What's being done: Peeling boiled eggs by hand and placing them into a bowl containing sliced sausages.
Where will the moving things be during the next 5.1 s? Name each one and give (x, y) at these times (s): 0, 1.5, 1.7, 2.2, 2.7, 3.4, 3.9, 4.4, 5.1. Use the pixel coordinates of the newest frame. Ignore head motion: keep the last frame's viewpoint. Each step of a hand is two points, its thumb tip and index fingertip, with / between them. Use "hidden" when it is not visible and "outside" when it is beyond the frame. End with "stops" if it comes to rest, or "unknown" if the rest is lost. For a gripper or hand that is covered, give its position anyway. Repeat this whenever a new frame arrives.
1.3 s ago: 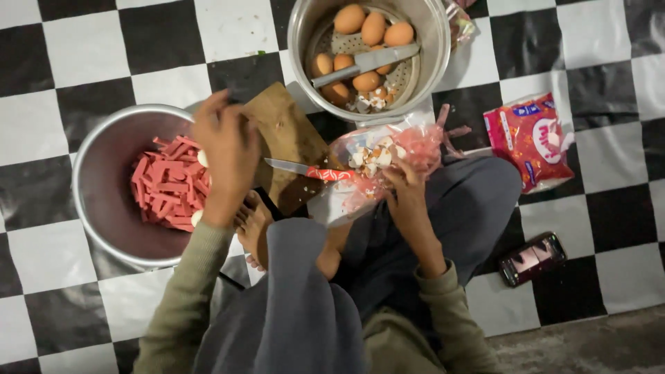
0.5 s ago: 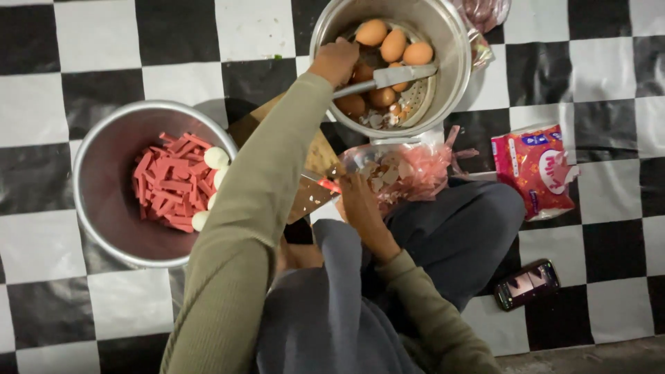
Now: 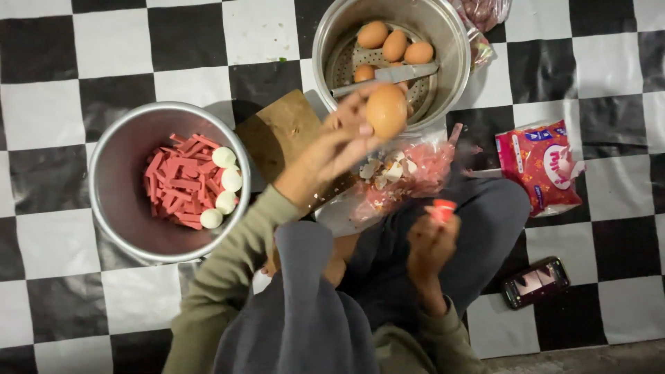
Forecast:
brown boiled egg: (386, 111) (386, 148) (377, 144) (380, 149) (377, 154) (375, 157) (376, 153) (368, 156) (379, 174)
red-handled knife: (443, 206) (431, 191) (458, 200) (436, 200) (424, 201) (448, 218) (422, 190) (408, 172) (330, 174)
left hand: (368, 126)/(385, 81) (367, 148)/(393, 118) (358, 137)/(384, 126) (358, 138)/(388, 131) (355, 141)/(388, 131) (359, 137)/(377, 129) (362, 143)/(379, 127) (384, 177)/(366, 129) (391, 191)/(382, 152)
right hand: (435, 219)/(430, 211) (426, 225)/(431, 203) (445, 231)/(454, 211) (432, 228)/(441, 206) (424, 233)/(435, 209) (433, 234)/(436, 209) (415, 212)/(417, 200) (406, 188)/(409, 181) (362, 185)/(369, 158)

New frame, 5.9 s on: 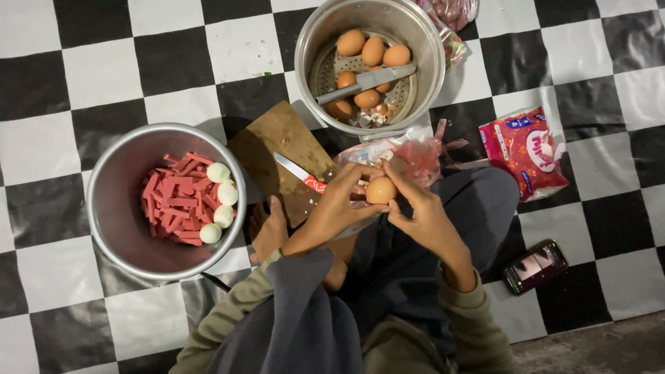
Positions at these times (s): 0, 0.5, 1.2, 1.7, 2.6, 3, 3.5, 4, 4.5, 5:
brown boiled egg: (380, 191) (380, 190) (386, 191) (388, 191) (392, 196) (386, 199) (394, 198) (389, 196) stops
left hand: (389, 211)/(382, 172) (389, 204)/(382, 173) (280, 222)/(265, 201) (282, 223)/(264, 202) (276, 227)/(268, 195) (390, 214)/(391, 181) (397, 214)/(400, 178) (392, 208)/(394, 175) stops
right hand: (390, 202)/(384, 165) (402, 197)/(384, 169) (393, 199)/(388, 168) (396, 199)/(391, 170) (414, 192)/(400, 174) (395, 194)/(391, 178) (415, 186)/(401, 182) (394, 193)/(396, 179) (404, 186)/(401, 188) (411, 185)/(410, 181)

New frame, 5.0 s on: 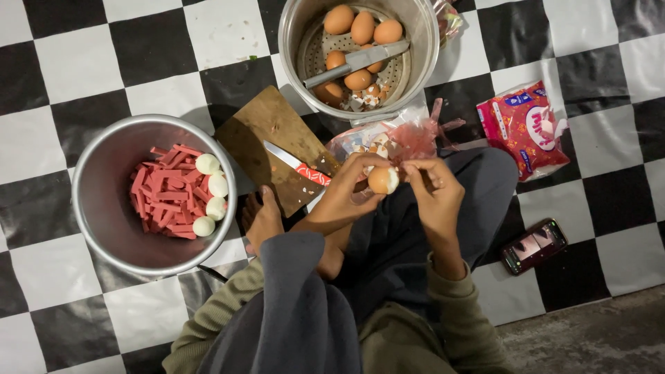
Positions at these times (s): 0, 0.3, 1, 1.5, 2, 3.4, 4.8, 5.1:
left hand: (386, 193)/(389, 162) (391, 198)/(375, 166) (391, 196)/(372, 171) (390, 198)/(376, 167) (398, 195)/(378, 164) (383, 194)/(385, 163) (392, 192)/(379, 160) (388, 190)/(376, 159)
right hand: (406, 165)/(405, 162) (411, 162)/(410, 163) (378, 182)/(370, 162) (389, 189)/(379, 164) (399, 183)/(386, 160) (389, 187)/(394, 185) (399, 173)/(386, 155) (398, 178)/(388, 168)

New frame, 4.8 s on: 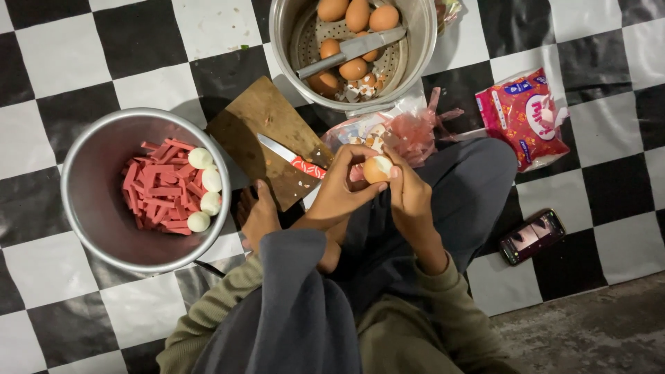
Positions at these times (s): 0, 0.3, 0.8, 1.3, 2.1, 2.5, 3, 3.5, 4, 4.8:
left hand: (391, 186)/(377, 153) (386, 184)/(374, 152) (391, 188)/(380, 155) (384, 182)/(378, 150) (384, 183)/(386, 149) (389, 186)/(386, 153) (393, 189)/(385, 157) (390, 190)/(386, 156) (362, 178)/(384, 152) (366, 171)/(385, 164)
right hand: (398, 167)/(384, 147) (397, 172)/(386, 160) (406, 168)/(387, 145) (405, 157)/(398, 140) (398, 160)/(388, 150) (409, 166)/(393, 150) (413, 166)/(391, 152) (416, 158)/(394, 146) (380, 170)/(391, 155) (393, 168)/(382, 157)

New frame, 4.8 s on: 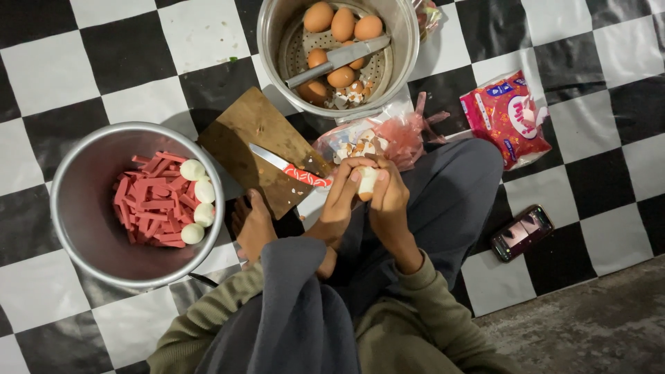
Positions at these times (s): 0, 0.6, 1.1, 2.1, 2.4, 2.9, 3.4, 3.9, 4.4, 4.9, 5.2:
brown boiled egg: (366, 183) (356, 178) (359, 171) (352, 168) (356, 176) (358, 179) (356, 173) (357, 172) (357, 173) (352, 176) (356, 181)
left hand: (357, 173)/(376, 165) (344, 170)/(362, 159) (356, 175)/(362, 156) (347, 169)/(351, 150) (352, 174)/(362, 158) (353, 176)/(362, 158) (356, 178)/(359, 157) (355, 175)/(360, 157) (355, 177)/(359, 159) (339, 167)/(343, 151) (341, 163)/(348, 160)
right hand: (383, 169)/(373, 159) (410, 157)/(398, 148) (372, 175)/(363, 164) (364, 176)/(356, 167) (365, 185)/(365, 181) (372, 181)/(377, 182) (373, 174)/(374, 171) (374, 170)/(375, 169) (373, 171)/(375, 168) (385, 163)/(380, 157) (358, 180)/(366, 167)

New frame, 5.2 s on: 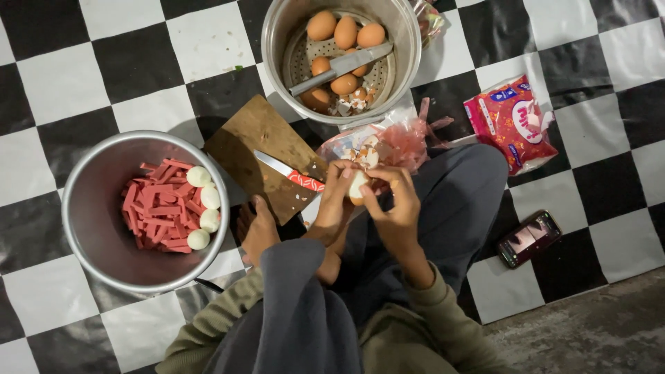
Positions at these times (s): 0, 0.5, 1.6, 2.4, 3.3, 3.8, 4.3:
left hand: (344, 169)/(351, 166) (337, 167)/(346, 165) (342, 167)/(354, 169) (344, 168)/(355, 169) (340, 158)/(350, 168) (340, 165)/(355, 181) (339, 166)/(353, 181)
right hand: (360, 186)/(368, 173) (374, 172)/(365, 171) (362, 178)/(364, 175) (367, 178)/(366, 176) (386, 169)/(390, 171) (352, 188)/(360, 169) (359, 191)/(354, 169)

